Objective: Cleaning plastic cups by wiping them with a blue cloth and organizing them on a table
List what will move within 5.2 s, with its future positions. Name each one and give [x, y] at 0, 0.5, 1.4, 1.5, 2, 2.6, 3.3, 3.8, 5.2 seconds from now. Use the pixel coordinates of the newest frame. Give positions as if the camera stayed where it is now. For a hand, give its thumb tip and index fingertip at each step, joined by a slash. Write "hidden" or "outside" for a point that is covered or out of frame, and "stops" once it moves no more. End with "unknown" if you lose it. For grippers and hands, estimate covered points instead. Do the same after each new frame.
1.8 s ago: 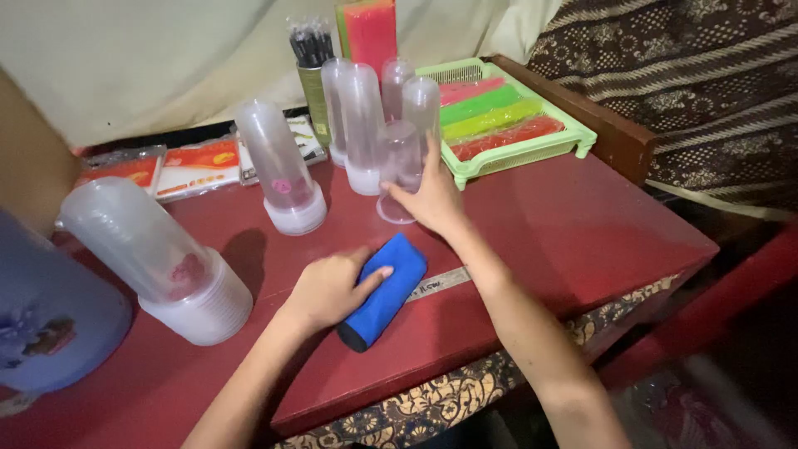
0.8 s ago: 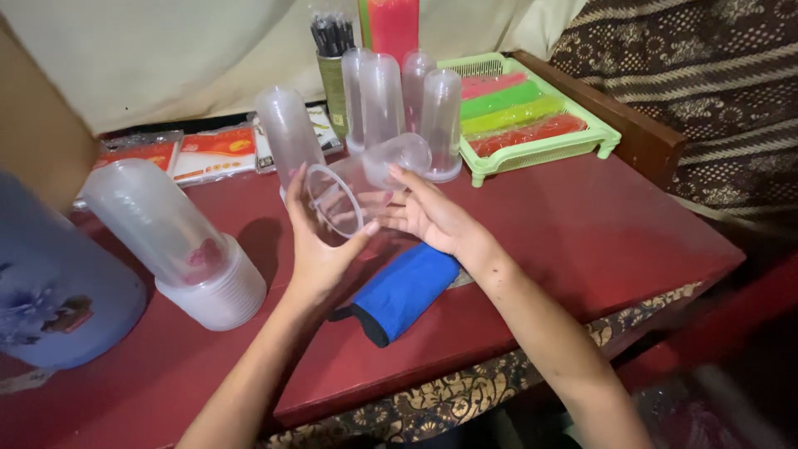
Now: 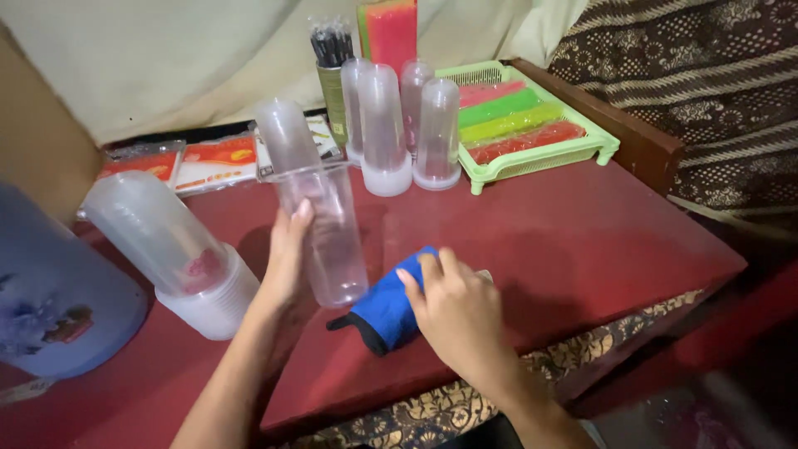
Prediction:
clear plastic cup: [324, 234] [356, 253] [323, 238] [327, 234] [318, 230] [316, 223] [337, 248] [334, 228] [339, 254]
blue cloth with black trim: [393, 303] [406, 266] [341, 198] [353, 197] [361, 203] [337, 274] [353, 234] [339, 276] [348, 266]
left hand: [307, 202]/[316, 186] [340, 204]/[369, 234] [287, 196]/[336, 208] [291, 194]/[339, 205] [282, 192]/[335, 194] [279, 198]/[325, 199] [321, 203]/[362, 210] [296, 195]/[349, 216] [317, 184]/[367, 219]
right hand: [402, 273]/[430, 276] [389, 298]/[392, 240] [348, 240]/[331, 194] [364, 235]/[341, 191] [372, 230]/[341, 190] [350, 284]/[317, 286] [363, 255]/[332, 237] [356, 302]/[320, 283] [361, 299]/[331, 271]

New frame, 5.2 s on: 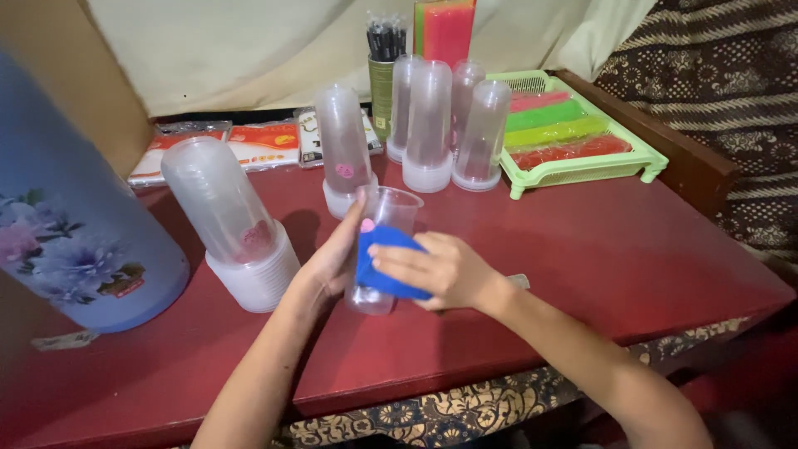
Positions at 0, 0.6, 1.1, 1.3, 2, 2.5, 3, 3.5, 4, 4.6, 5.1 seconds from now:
clear plastic cup: [380, 249] [371, 240] [380, 248] [378, 245] [379, 228] [391, 231] [397, 250] [389, 243] [382, 223] [381, 216] [386, 240]
blue cloth with black trim: [391, 262] [382, 275] [402, 246] [401, 245] [384, 276] [405, 237] [413, 225] [439, 210] [433, 215] [431, 220] [441, 210]
left hand: [370, 179]/[408, 219] [341, 193]/[372, 206] [368, 185]/[402, 208] [351, 196]/[382, 200] [346, 177]/[374, 190] [366, 198]/[368, 178] [388, 210]/[395, 198] [360, 193]/[383, 191] [406, 222]/[364, 191] [402, 236]/[376, 180] [374, 198]/[399, 231]
right hand: [403, 295]/[376, 264] [394, 306]/[370, 280] [405, 275]/[385, 245] [405, 277]/[383, 246] [396, 305]/[367, 280] [407, 262]/[386, 236] [416, 250]/[398, 224] [435, 213]/[438, 177] [437, 221]/[430, 178] [419, 221]/[416, 185] [436, 204]/[432, 180]

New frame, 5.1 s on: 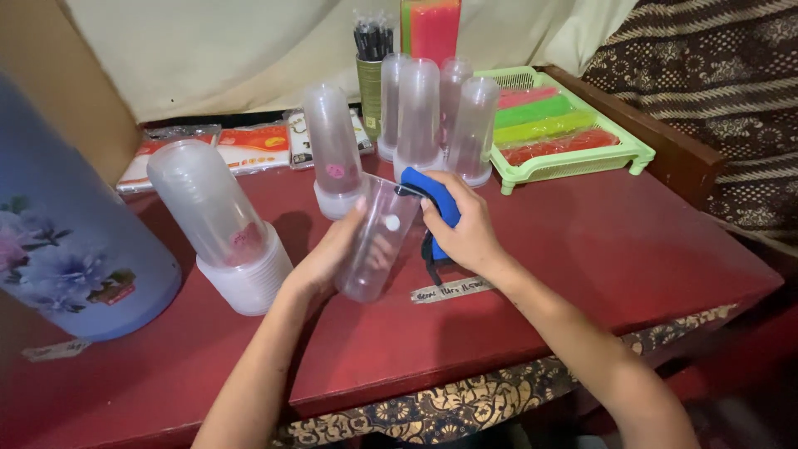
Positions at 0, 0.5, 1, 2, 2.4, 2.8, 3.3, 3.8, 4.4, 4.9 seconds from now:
clear plastic cup: [378, 237] [377, 204] [362, 196] [357, 210] [334, 202] [336, 208] [336, 207] [331, 206] [354, 210] [358, 210]
blue cloth with black trim: [431, 206] [422, 203] [400, 214] [423, 202] [363, 296] [376, 285] [378, 284] [385, 282] [383, 284] [381, 274]
left hand: [364, 196]/[391, 229] [400, 226]/[355, 183] [363, 228]/[336, 171] [370, 202]/[328, 173] [291, 192]/[346, 201] [291, 188]/[347, 198] [293, 190]/[349, 197] [286, 192]/[353, 202] [321, 196]/[383, 212] [329, 192]/[393, 225]
right hand: [426, 199]/[420, 175] [422, 223]/[409, 183] [400, 259]/[377, 228] [428, 227]/[415, 189] [390, 339]/[352, 321] [384, 320]/[364, 297] [382, 314]/[368, 293] [384, 307]/[373, 288] [383, 311]/[370, 292] [390, 298]/[366, 278]

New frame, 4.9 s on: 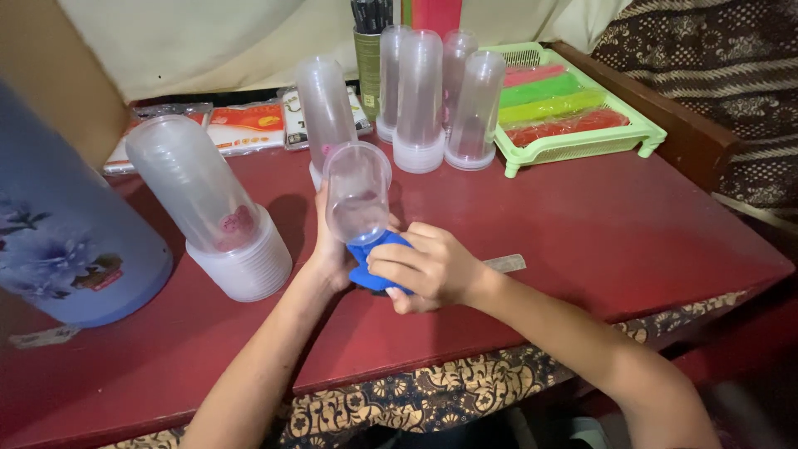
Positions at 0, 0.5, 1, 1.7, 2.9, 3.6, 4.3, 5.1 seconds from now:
clear plastic cup: [357, 195] [359, 177] [370, 177] [338, 167] [381, 165] [415, 155] [336, 35] [314, 52]
blue cloth with black trim: [380, 262] [391, 243] [386, 239] [399, 252] [442, 243] stops
left hand: [326, 176]/[393, 211] [321, 176]/[382, 195] [361, 166]/[369, 194] [379, 190]/[315, 146] [341, 171]/[335, 175] [364, 187]/[382, 211] [420, 231]/[406, 234] [419, 229]/[406, 231]
right hand: [390, 288]/[364, 267] [400, 268]/[379, 241] [394, 264]/[375, 236] [388, 260]/[385, 242] [462, 150]/[426, 187] [419, 181]/[470, 115] [345, 20]/outside [301, 45]/outside

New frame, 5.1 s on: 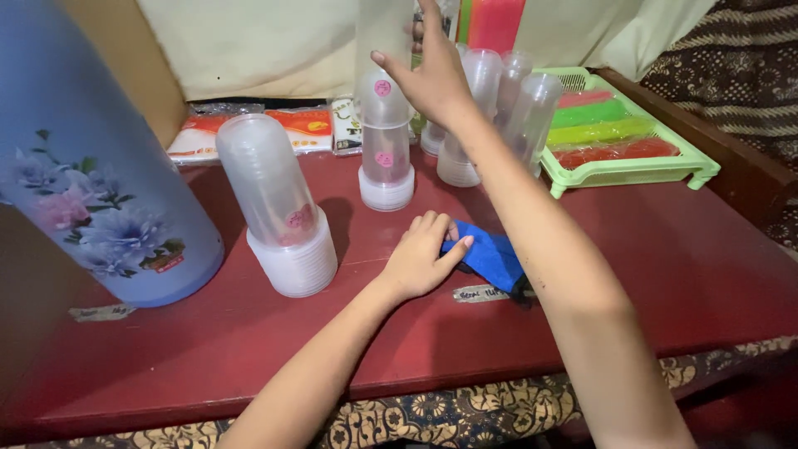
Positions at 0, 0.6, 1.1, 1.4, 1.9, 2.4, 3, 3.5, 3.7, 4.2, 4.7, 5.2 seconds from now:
clear plastic cup: [385, 62] [389, 123] [389, 123] hidden hidden hidden hidden hidden hidden hidden hidden hidden
short stack of clear plastic cups: [532, 122] [532, 122] [532, 122] [532, 122] [545, 123] [545, 126] [474, 133] [488, 163] [486, 163] [488, 163] [482, 167] [436, 168]
left hand: [468, 241]/[453, 241] [466, 240]/[451, 244] [469, 240]/[452, 240] [434, 215]/[405, 210] [439, 209]/[417, 199] [462, 213]/[425, 170] [421, 216]/[441, 178] [446, 213]/[422, 160] [468, 226]/[413, 162] [468, 221]/[416, 160] [419, 195]/[430, 195] [373, 179]/[398, 177]
right hand: [374, 55]/outside [383, 55]/outside [477, 184]/[482, 183] [552, 141]/[596, 103] [531, 133]/[583, 105] [569, 112]/[522, 114] [492, 140]/[495, 132] [500, 136]/[494, 142] [494, 134]/[491, 144] [502, 131]/[500, 137] [504, 131]/[502, 134] [580, 103]/[609, 103]

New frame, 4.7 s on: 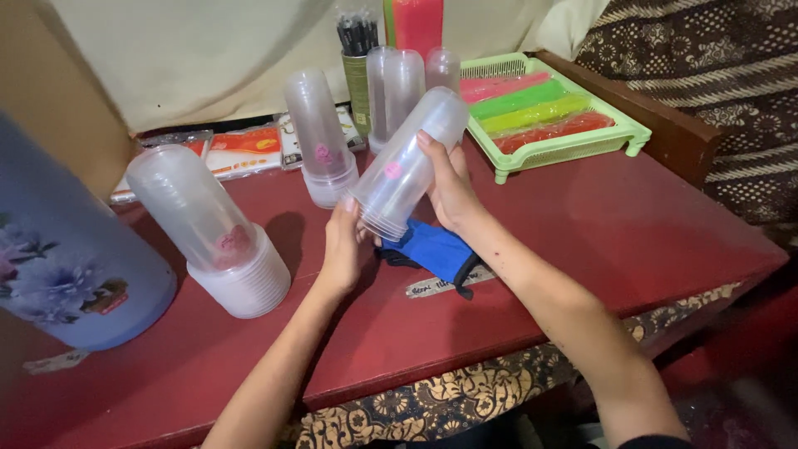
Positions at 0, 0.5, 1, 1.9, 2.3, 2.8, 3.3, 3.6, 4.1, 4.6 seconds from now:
short stack of clear plastic cups: [407, 165] [368, 171] [385, 160] [419, 197] [416, 185] [403, 131] [453, 123] [454, 139] stops
clear plastic cup: hidden [494, 108] [443, 130] [358, 168] [348, 182] [337, 198] [332, 194] [333, 192] [333, 202] [337, 197]
left hand: [352, 200]/[368, 198] [302, 191]/[335, 184] [354, 247]/[312, 189] [359, 240]/[344, 172] [326, 213]/[339, 163] [342, 197]/[307, 158] [341, 199]/[308, 163] [338, 199]/[292, 163] [336, 199]/[270, 176] [342, 197]/[276, 169]
right hand: [417, 127]/[423, 130] [485, 91]/[517, 87] [393, 183]/[416, 142] [364, 222]/[359, 180] [374, 249]/[370, 220] [397, 168]/[372, 157] [448, 176]/[474, 140] [453, 181]/[476, 138] [390, 167]/[387, 147] [330, 192]/[335, 150]

